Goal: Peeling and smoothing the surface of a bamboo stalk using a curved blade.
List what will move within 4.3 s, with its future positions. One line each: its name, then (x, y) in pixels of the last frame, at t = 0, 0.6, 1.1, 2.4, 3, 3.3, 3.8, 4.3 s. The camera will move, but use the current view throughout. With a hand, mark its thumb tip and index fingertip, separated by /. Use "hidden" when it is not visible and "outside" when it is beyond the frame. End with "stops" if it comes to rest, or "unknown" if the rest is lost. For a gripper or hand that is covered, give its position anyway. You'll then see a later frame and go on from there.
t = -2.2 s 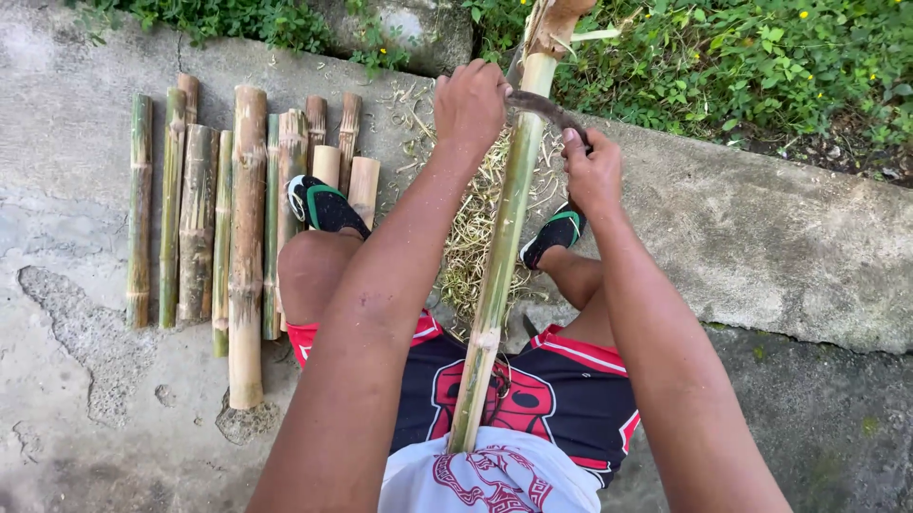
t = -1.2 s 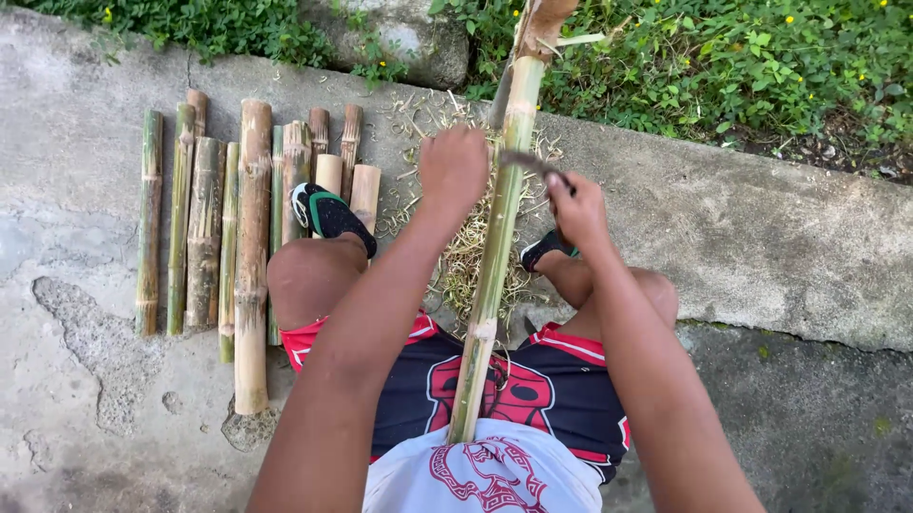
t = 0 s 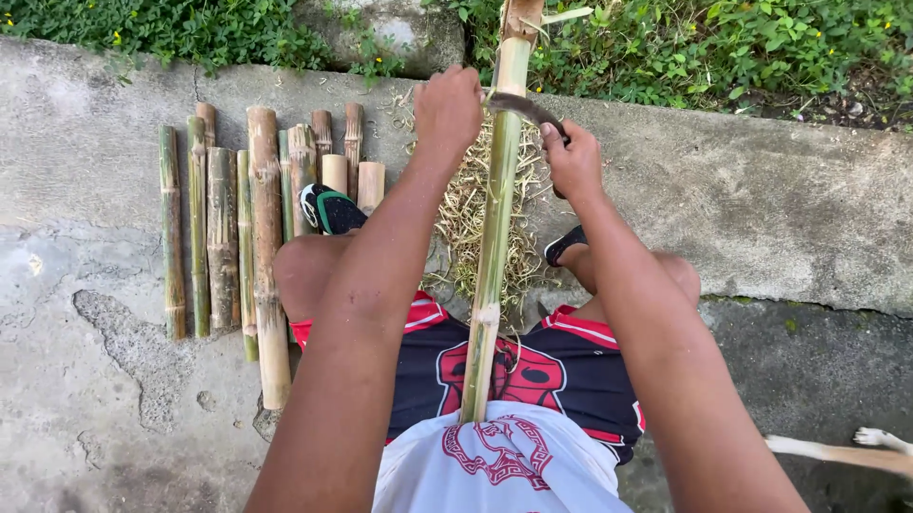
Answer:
curved knife with dark handle: (531, 111) (527, 188) (526, 161) (518, 273) (511, 144) (510, 88) (500, 222) (512, 122)
left hand: (473, 93)/(474, 104) (480, 174)/(473, 177) (469, 140)/(466, 150) (461, 272)/(454, 278) (453, 138)/(452, 148) (467, 80)/(462, 80) (447, 217)/(446, 217) (468, 113)/(458, 121)
right hand: (545, 125)/(550, 145) (541, 203)/(546, 219) (539, 175)/(549, 196) (533, 281)/(536, 294) (532, 155)/(542, 171) (528, 101)/(540, 117) (520, 233)/(532, 229) (533, 135)/(544, 153)

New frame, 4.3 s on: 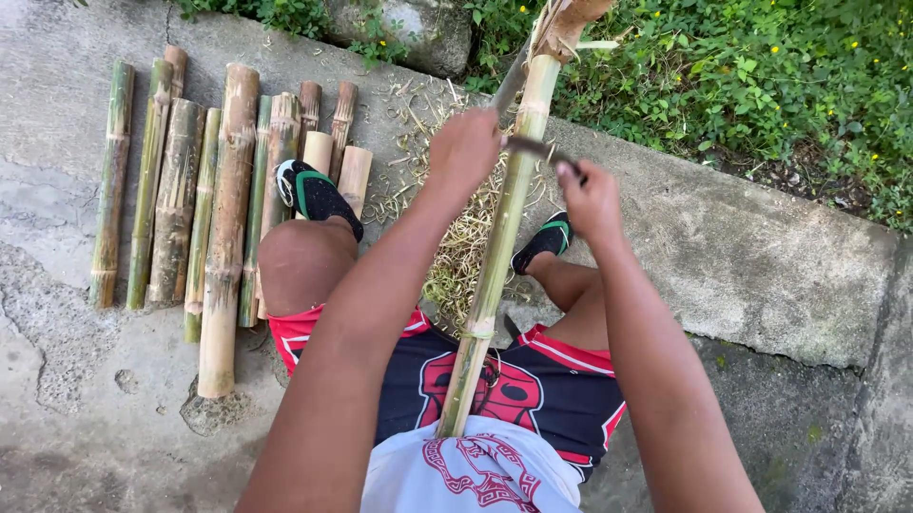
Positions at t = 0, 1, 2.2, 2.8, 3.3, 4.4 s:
curved knife with dark handle: (542, 151) (561, 268) (535, 212) (558, 127) (525, 261) (537, 242)
long green bamboo stalk: (501, 244) (499, 258) (502, 267) (507, 252) stops
left hand: (502, 134)/(489, 140) (466, 302)/(447, 277) (510, 275)/(490, 231) (524, 100)/(507, 102) (489, 251)/(475, 250) (491, 236)/(482, 236)
right hand: (560, 168)/(565, 186) (568, 299)/(559, 315) (554, 236)/(545, 249) (574, 141)/(569, 163) (540, 273)/(539, 282) (551, 252)/(549, 259)

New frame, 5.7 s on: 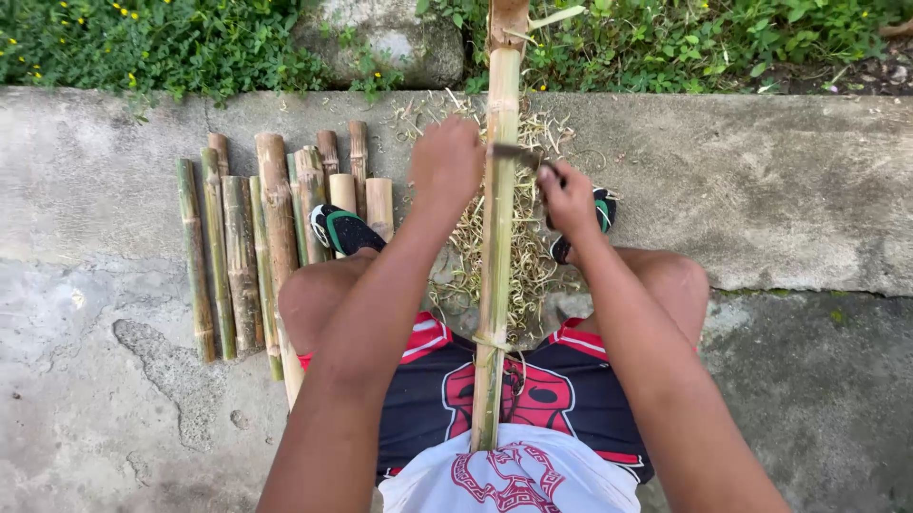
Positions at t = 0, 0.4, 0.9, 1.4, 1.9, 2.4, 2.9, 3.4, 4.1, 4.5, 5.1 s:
curved knife with dark handle: (526, 157) (529, 151) (510, 265) (505, 110) (495, 241) (503, 322) (506, 234) (511, 316) (501, 228) (515, 322) (607, 226)
left hand: (483, 151)/(470, 149) (490, 137)/(473, 133) (461, 269)/(452, 270) (465, 109)/(451, 108) (444, 238)/(437, 242) (443, 326)/(441, 329) (457, 231)/(447, 238) (453, 328)/(447, 329) (451, 215)/(444, 217) (456, 341)/(445, 348) (509, 312)/(507, 316)
right hand: (539, 174)/(540, 187) (540, 165)/(541, 182) (532, 271)/(540, 277) (525, 122)/(536, 137) (516, 250)/(528, 254) (528, 330)/(541, 342) (527, 244)/(539, 255) (533, 323)/(543, 331) (525, 239)/(526, 251) (540, 320)/(545, 333) (610, 252)/(586, 269)

